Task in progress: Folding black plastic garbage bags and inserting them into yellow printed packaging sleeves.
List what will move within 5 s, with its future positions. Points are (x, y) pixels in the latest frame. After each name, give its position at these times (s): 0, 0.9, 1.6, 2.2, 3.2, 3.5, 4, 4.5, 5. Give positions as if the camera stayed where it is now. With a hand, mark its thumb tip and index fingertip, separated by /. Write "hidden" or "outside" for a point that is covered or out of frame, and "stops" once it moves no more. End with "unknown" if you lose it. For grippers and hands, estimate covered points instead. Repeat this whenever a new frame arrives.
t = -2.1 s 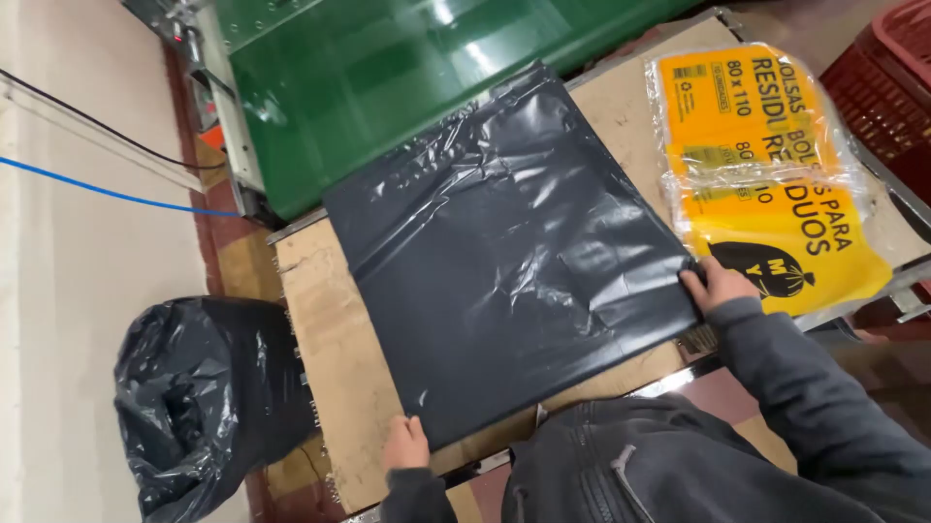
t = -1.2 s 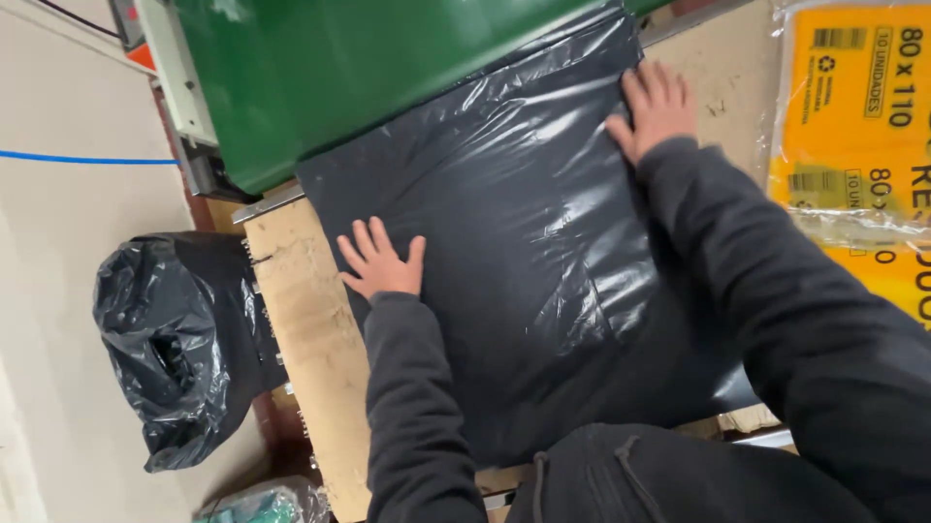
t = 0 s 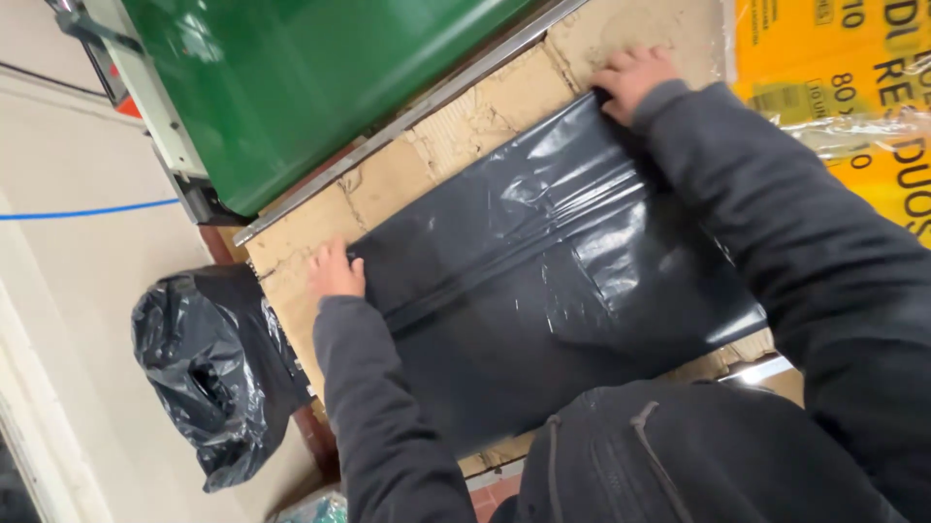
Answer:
black plastic garbage bag: (553, 283) (550, 302) (551, 289) (543, 271) outside outside (848, 296) (606, 187) (781, 261)
yellow printed packaging sleeve: (858, 153) (858, 153) (858, 153) (858, 153) (701, 228) (690, 155) (677, 205) (512, 178) (455, 182)
left hand: (357, 260)/(327, 233) (531, 307)/(506, 277) (515, 421)/(502, 424) (480, 326)/(476, 331) (819, 384)/(853, 383) (755, 279)/(757, 277) (786, 388)/(792, 381) (562, 368)/(566, 357) (542, 308)/(529, 314)
right hand: (610, 107)/(592, 79) (528, 313)/(520, 271) (551, 384)/(522, 355) (584, 319)/(579, 298) outside outside (902, 291)/(890, 264) (617, 202)/(615, 190) (880, 280)/(884, 246)

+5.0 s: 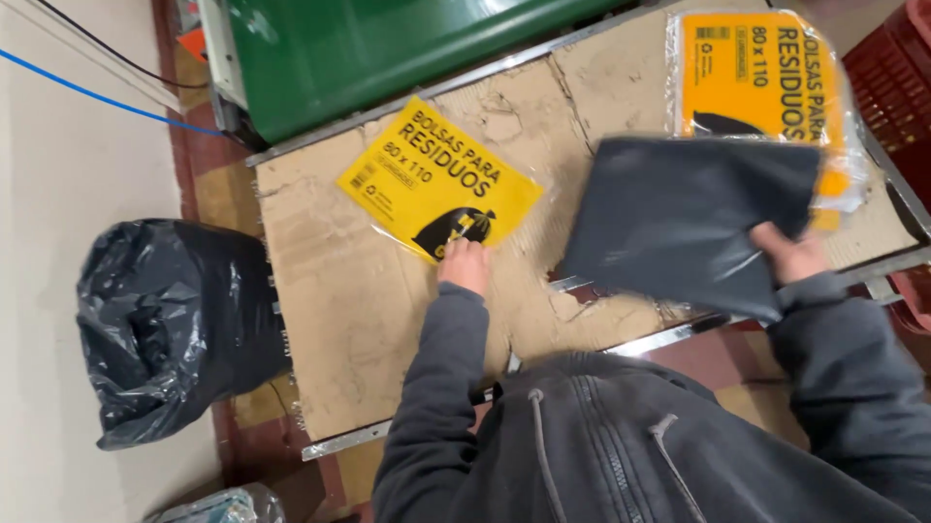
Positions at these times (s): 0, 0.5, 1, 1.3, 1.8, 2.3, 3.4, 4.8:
black plastic garbage bag: (687, 221) (578, 250) (512, 314) (512, 329) hidden hidden hidden hidden
yellow printed packaging sleeve: (439, 182) (428, 186) (428, 215) (451, 238) (509, 306) (893, 191) hidden hidden
black plastic garbage bag: hidden hidden hidden hidden (464, 61) (464, 61) (522, 150) (475, 176)
left hand: (493, 249)/(481, 254) (467, 283)/(454, 268) (432, 317)/(419, 297) (442, 356)/(437, 325) (495, 391)/(502, 380) (455, 344)/(458, 338) (467, 363)/(467, 358) (404, 321)/(360, 321)
right hand: (756, 228)/(760, 208) (627, 258)/(623, 251) (526, 220)/(526, 218) (548, 261)/(555, 261) (565, 398)/(540, 311) outside (626, 153)/(641, 130) (591, 209)/(625, 186)

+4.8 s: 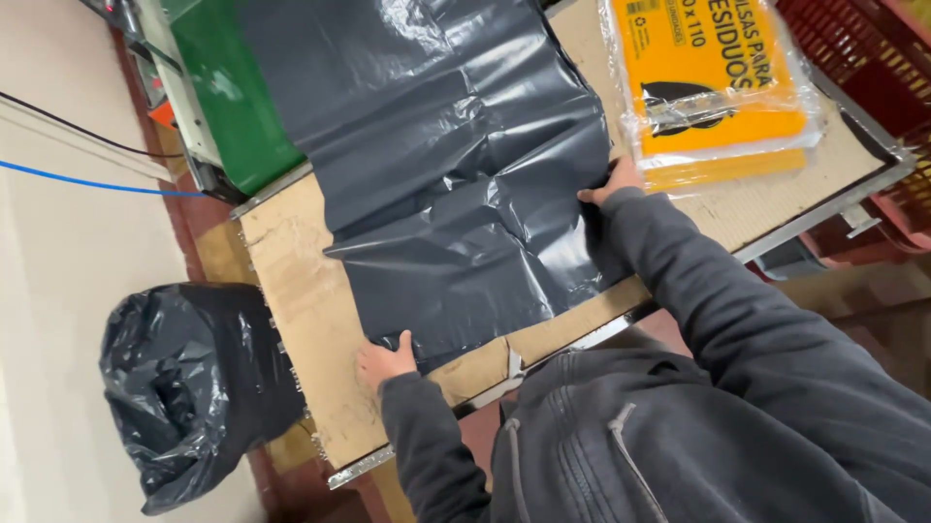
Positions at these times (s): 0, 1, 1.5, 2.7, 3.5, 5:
black plastic garbage bag: (451, 174) (508, 277) (480, 176) (484, 189) (458, 151) (484, 168)
left hand: (406, 332)/(362, 338) outside/(361, 502) (354, 280)/(315, 276) (378, 355)/(370, 353) (477, 241)/(455, 206) (355, 252)/(360, 224)
right hand: (579, 191)/(611, 162) (737, 273)/(708, 263) (649, 141)/(663, 123) (669, 240)/(667, 226) (519, 246)/(498, 206) (598, 89)/(591, 79)

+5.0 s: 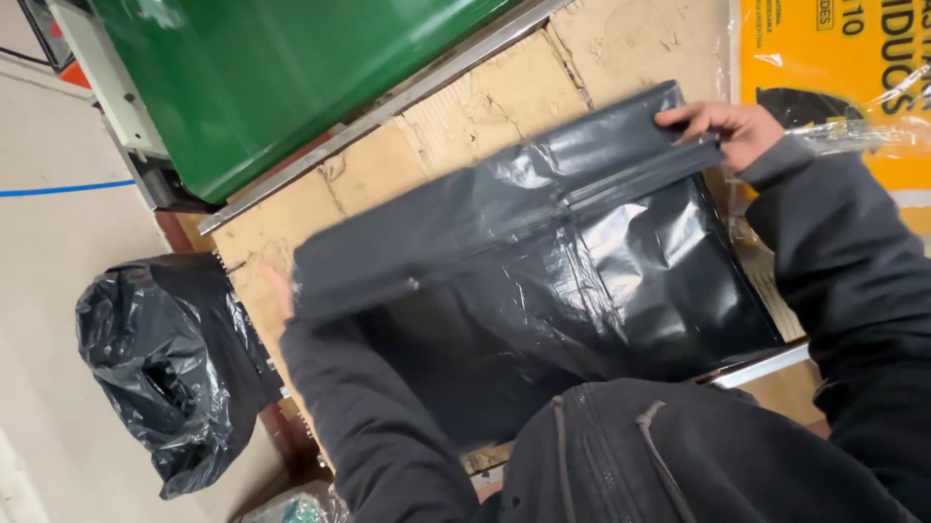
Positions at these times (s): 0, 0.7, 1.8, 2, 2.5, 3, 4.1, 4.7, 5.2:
black plastic garbage bag: (538, 276) (556, 287) (556, 344) (553, 337) (558, 323) (575, 284) (723, 365) (728, 352) (661, 377)
yellow printed packaging sleeve: (836, 73) (836, 73) (836, 73) (836, 73) (836, 73) (836, 73) (819, 57) (877, 94) (700, 328)
left hand: (350, 268)/(354, 239) (363, 262)/(356, 244) (523, 390)/(475, 353) (493, 442)/(451, 403) (519, 366)/(533, 370) (516, 285)/(485, 281) (791, 208)/(785, 196) (853, 207)/(862, 203) (647, 485)/(684, 503)
right hand: (690, 142)/(685, 132) (631, 128)/(616, 101) (576, 311)/(576, 264) (598, 318)/(601, 269) (576, 386)/(566, 375) (637, 319)/(630, 327) (777, 375)/(769, 365) (795, 375)/(784, 362) (742, 381)/(736, 370)

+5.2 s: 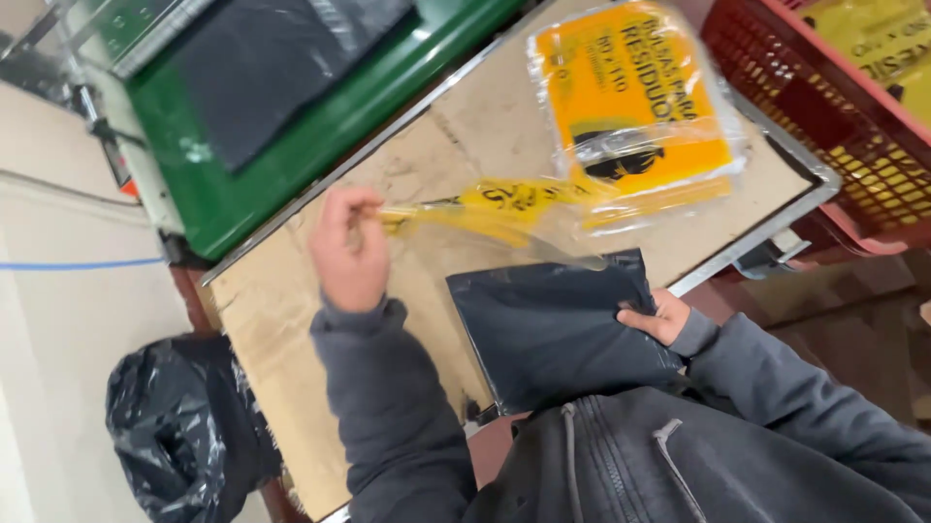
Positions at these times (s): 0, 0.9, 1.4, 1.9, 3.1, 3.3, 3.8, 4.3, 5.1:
black plastic garbage bag: (560, 331) (532, 304) (501, 335) (450, 316) (465, 389) (478, 402) hidden hidden hidden
yellow printed packaging sleeve: (487, 211) (280, 287) (287, 304) (277, 321) (364, 300) (403, 328) (430, 378) (745, 160) hidden
black plastic garbage bag: (284, 61) (284, 61) (284, 61) (284, 61) (284, 61) (284, 61) (284, 61) (284, 61) (416, 218)
left hand: (371, 211)/(377, 203) (355, 329)/(347, 325) (365, 343)/(345, 333) (367, 371)/(322, 377) (396, 431)/(389, 434) (429, 459)/(423, 460) (415, 465)/(401, 466) (393, 362)/(392, 362) (424, 399)/(425, 403)
right hand: (621, 318)/(619, 313) (581, 292)/(571, 272) (545, 301)/(538, 292) (486, 286)/(481, 283) (475, 306)/(476, 312) (519, 339)/(519, 343) (487, 431)/(442, 342) (857, 208)/(867, 162) (518, 144)/(528, 122)

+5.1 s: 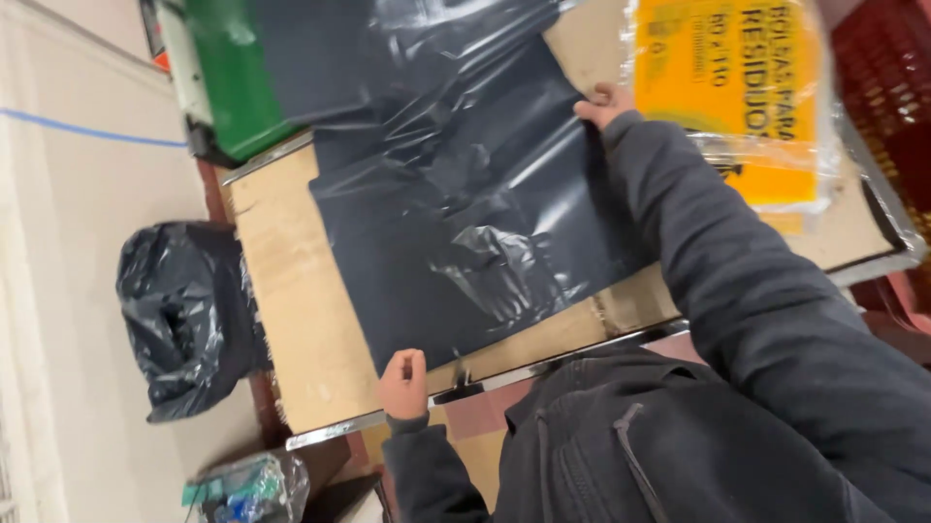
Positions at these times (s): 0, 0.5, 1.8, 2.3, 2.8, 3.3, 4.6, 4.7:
black plastic garbage bag: (451, 167) (427, 207) (450, 305) (445, 142) (458, 194) (451, 209) (475, 166) (470, 152)
left hand: (418, 353)/(418, 356) (549, 368)/(555, 365) (38, 363)/(82, 268) (321, 256)/(304, 265) (365, 359)/(362, 360) (325, 237)/(316, 243) (365, 115)/(377, 113) (318, 135)/(354, 129)
right hand: (576, 104)/(593, 82) (522, 241)/(510, 220) unknown

